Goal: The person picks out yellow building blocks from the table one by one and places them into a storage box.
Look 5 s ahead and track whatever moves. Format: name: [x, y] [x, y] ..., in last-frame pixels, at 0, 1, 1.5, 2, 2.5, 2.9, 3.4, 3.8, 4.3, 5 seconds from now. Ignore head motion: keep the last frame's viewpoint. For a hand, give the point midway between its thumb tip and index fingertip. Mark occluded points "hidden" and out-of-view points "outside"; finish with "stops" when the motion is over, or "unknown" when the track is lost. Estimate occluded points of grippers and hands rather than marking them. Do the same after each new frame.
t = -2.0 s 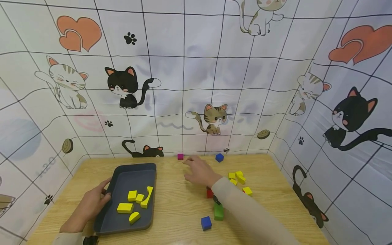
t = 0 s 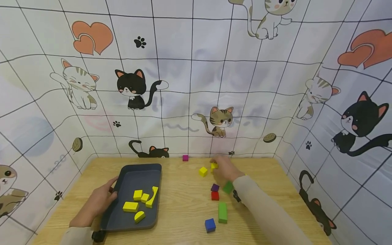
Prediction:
yellow cube block: [214, 166] [184, 165] [167, 170] [156, 175] [154, 181] stops
right hand: [214, 167] [184, 166] [167, 171] [155, 176] [154, 180] [155, 179] [168, 172] [183, 170] [199, 170] [203, 173]

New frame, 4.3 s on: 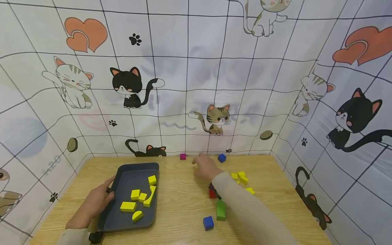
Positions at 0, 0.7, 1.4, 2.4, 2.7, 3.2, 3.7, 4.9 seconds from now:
yellow cube block: hidden [199, 170] [197, 170] [183, 169] [177, 168] [166, 166] [155, 164] [152, 172]
right hand: [196, 169] [200, 171] [199, 171] [183, 170] [178, 170] [167, 167] [156, 165] [152, 171]

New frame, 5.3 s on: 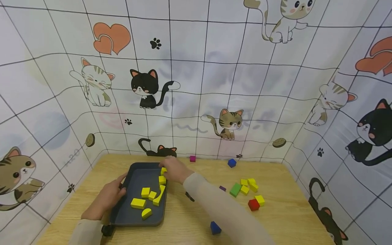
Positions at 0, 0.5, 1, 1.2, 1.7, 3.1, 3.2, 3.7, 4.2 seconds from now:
small yellow rectangular block: [254, 186] [254, 186] [254, 186] [254, 186] hidden [248, 182] [245, 181] [219, 186] [186, 192]
right hand: [164, 170] [180, 172] [207, 175] [219, 177] [244, 180] [248, 184] [245, 183] [219, 188] [186, 195]

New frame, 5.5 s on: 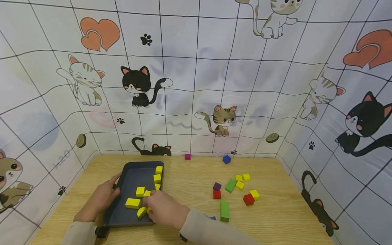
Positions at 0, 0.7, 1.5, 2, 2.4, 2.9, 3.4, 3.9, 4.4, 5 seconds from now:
large yellow square block: [255, 194] [255, 194] [255, 194] [255, 194] [255, 194] [253, 192] [251, 189] [245, 183] [223, 178] [176, 184]
right hand: [148, 211] [158, 203] [216, 185] [245, 185] [254, 195] [253, 194] [253, 191] [245, 186] [223, 179] [176, 186]

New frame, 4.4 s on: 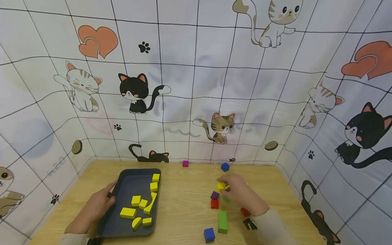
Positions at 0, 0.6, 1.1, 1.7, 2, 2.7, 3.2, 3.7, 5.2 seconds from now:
large yellow square block: [221, 186] [173, 192] [133, 213] [120, 224] stops
right hand: [221, 187] [173, 194] [132, 215] [118, 226] [120, 225] [151, 205] [178, 190] [207, 182] [244, 186]

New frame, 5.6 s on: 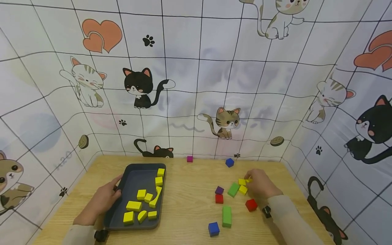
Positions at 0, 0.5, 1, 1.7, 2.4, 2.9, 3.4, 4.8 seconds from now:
small yellow block: [249, 180] [249, 178] [246, 176] [220, 172] [181, 176] [157, 180] [146, 186] [150, 188]
right hand: [249, 182] [251, 181] [245, 178] [219, 175] [180, 179] [157, 184] [146, 189] [205, 177]

